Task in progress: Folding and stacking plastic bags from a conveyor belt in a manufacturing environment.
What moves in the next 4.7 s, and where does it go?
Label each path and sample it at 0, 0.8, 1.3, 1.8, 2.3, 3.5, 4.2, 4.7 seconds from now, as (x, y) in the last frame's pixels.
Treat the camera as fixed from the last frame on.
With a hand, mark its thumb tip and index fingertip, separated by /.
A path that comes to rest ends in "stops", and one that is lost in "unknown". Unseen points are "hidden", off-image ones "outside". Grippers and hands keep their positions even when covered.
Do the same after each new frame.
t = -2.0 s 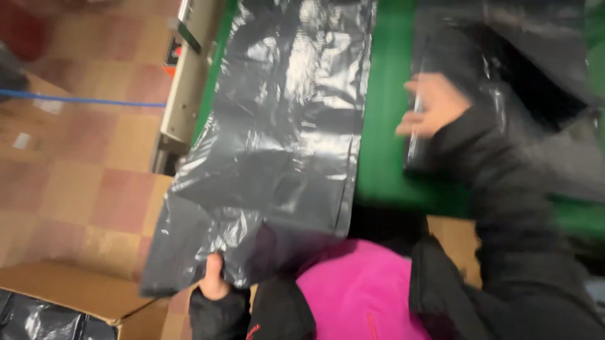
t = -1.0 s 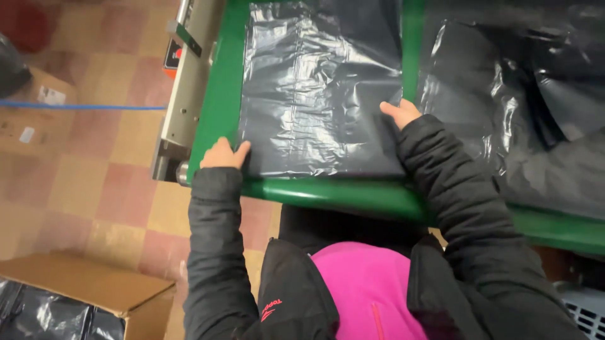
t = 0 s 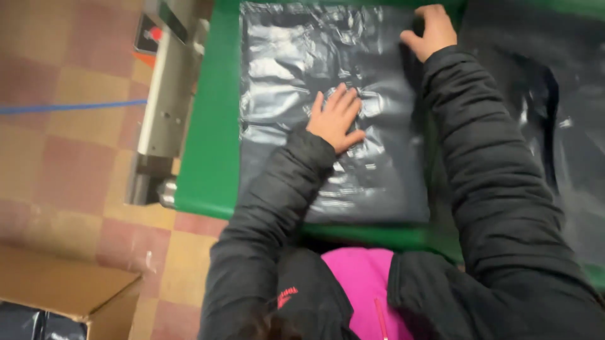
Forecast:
glossy dark gray plastic bag bundle: (331, 113) (343, 143) (334, 175) (354, 190) (351, 189) (318, 190) (348, 190) (348, 190)
black plastic bag bundle: (539, 132) (539, 132) (539, 132) (539, 132) (539, 132) (539, 132) (466, 177) (444, 175)
left hand: (363, 133)/(358, 99) (237, 77)/(283, 82) (245, 156)/(235, 128) (264, 215)/(262, 217) (264, 226)/(261, 228) (272, 173)/(263, 163) (435, 271)/(441, 256) (457, 119)/(451, 96)

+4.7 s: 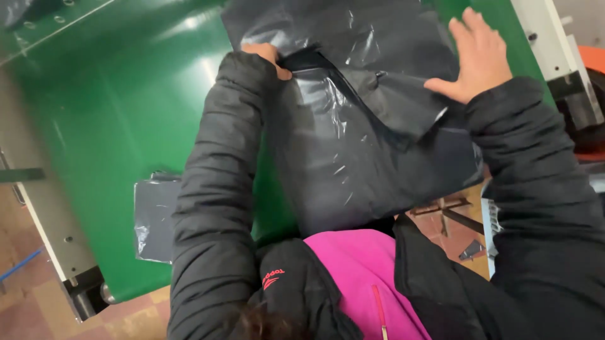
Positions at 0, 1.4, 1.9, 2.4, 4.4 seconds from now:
glossy dark gray plastic bag bundle: (163, 217) (163, 217) (163, 217) (163, 217) (134, 208)
black plastic bag bundle: (364, 118) (344, 81) (368, 125) (393, 152) (184, 207)
left hand: (288, 79)/(273, 62) (290, 71)/(281, 33) (300, 140)/(307, 126) (333, 213)/(328, 195) unknown
right hand: (425, 90)/(445, 37) outside (464, 132)/(454, 127) (422, 186)/(414, 162) (220, 187)/(226, 146)

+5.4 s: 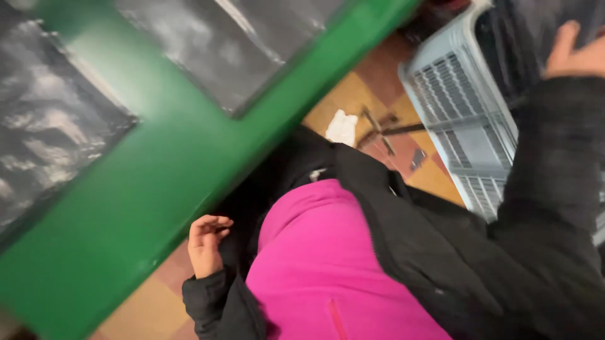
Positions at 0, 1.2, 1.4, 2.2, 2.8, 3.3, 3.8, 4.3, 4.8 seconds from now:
glossy dark gray plastic bag bundle: (47, 118) (96, 166) (105, 155) (108, 97) (129, 108) (140, 106) (162, 116) (126, 160) (133, 160)
left hand: (213, 222)/(215, 210) (132, 328)/(118, 305) (55, 317)/(35, 306) (110, 222)/(115, 234) (121, 86)/(80, 74) (117, 82)/(90, 72) (41, 147)/(68, 120) (59, 214)/(36, 208) (148, 243)/(144, 241)

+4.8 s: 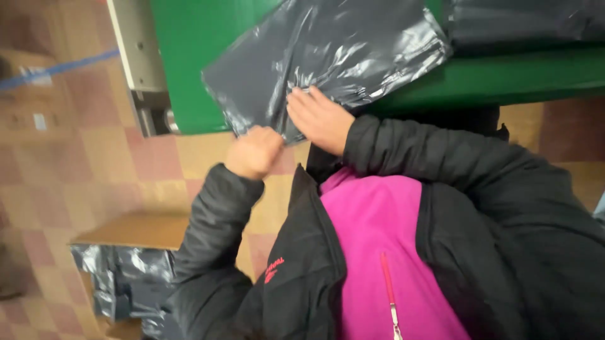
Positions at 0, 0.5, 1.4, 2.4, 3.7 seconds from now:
glossy dark gray plastic bag bundle: (326, 66) (349, 48) (420, 18) stops
black plastic bag bundle: (529, 24) (529, 24) (562, 1) outside outside
left hand: (275, 144)/(274, 141) (270, 51)/(263, 59) (469, 92)/(469, 84) outside outside
right hand: (313, 134)/(293, 107) (387, 79)/(371, 73) outside outside unknown

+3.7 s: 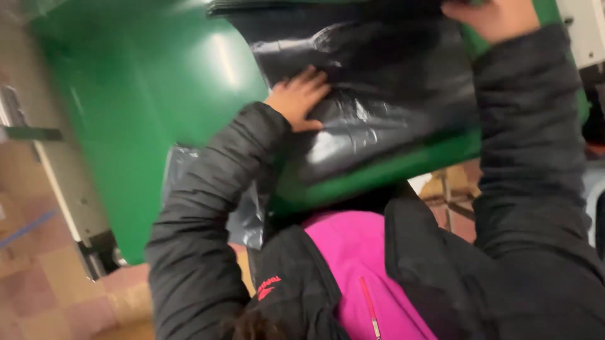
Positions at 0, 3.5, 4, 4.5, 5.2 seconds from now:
black plastic bag bundle: (364, 80) hidden outside hidden hidden
glossy dark gray plastic bag bundle: hidden hidden hidden (143, 110) (186, 162)
black plastic bag bundle: hidden hidden hidden (379, 106) (403, 38)
left hand: (318, 130)/(327, 88) (398, 257)/(403, 258) (343, 232)/(345, 228) (266, 232)/(271, 226) (200, 256)/(208, 239)

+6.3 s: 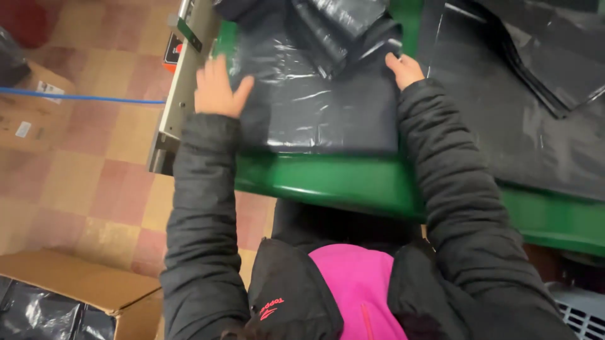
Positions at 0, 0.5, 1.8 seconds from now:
glossy dark gray plastic bag bundle: (317, 80) (330, 102) (332, 123)
left hand: (251, 91)/(223, 67) (241, 164)/(236, 165) (328, 124)/(324, 110)
right hand: (387, 58)/(382, 60) (400, 163)/(400, 159) (379, 56)/(394, 37)

